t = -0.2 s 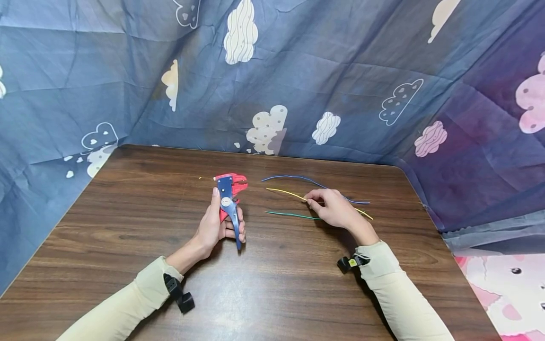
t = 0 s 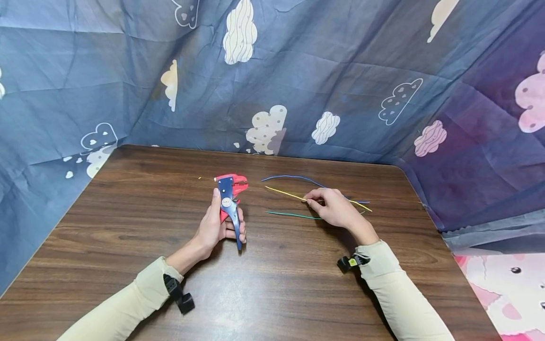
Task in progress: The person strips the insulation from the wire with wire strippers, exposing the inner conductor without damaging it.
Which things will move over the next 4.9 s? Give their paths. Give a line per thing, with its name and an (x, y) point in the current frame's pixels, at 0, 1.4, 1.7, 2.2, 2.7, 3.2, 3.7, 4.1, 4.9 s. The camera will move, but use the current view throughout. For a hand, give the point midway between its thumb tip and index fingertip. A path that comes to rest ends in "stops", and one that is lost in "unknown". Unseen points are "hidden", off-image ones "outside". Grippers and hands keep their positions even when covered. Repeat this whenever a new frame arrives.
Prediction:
blue wire: (304, 178) (304, 178) (304, 178) (303, 177) (297, 179) (302, 164) (304, 162) (302, 171) (294, 183)
right hand: (314, 201) (315, 195) (315, 183) (308, 175) (306, 178) (314, 165) (317, 164) (315, 173) (306, 185)

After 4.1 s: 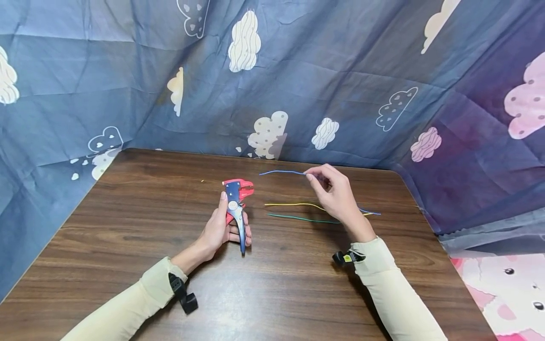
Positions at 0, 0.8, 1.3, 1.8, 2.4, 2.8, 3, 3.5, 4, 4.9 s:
blue wire: (303, 173) (296, 185) stops
right hand: (315, 176) (307, 187) (305, 188) stops

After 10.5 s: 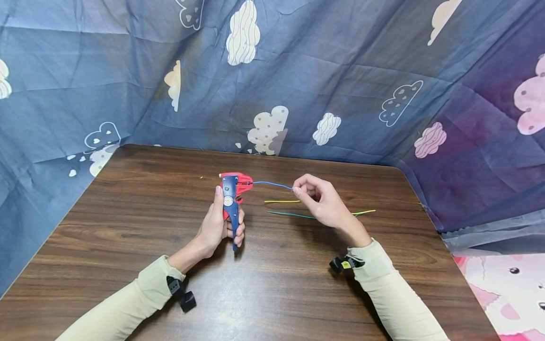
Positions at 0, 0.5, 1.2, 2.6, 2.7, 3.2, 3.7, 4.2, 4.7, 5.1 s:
left hand: (238, 205) (238, 206) (235, 206) (244, 203) (243, 201) (244, 201) (242, 203) (242, 204) (239, 204) (247, 220)

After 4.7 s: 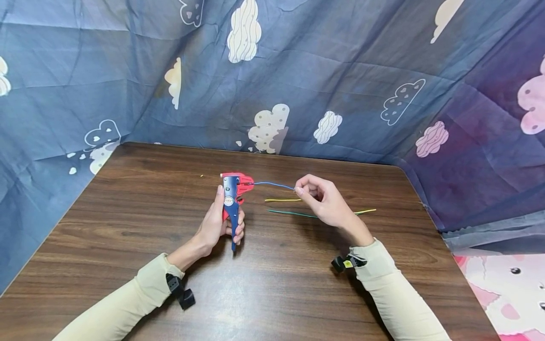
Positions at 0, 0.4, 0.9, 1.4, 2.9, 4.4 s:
left hand: (240, 203) (247, 219) (254, 218) (257, 213) (259, 214) (262, 218)

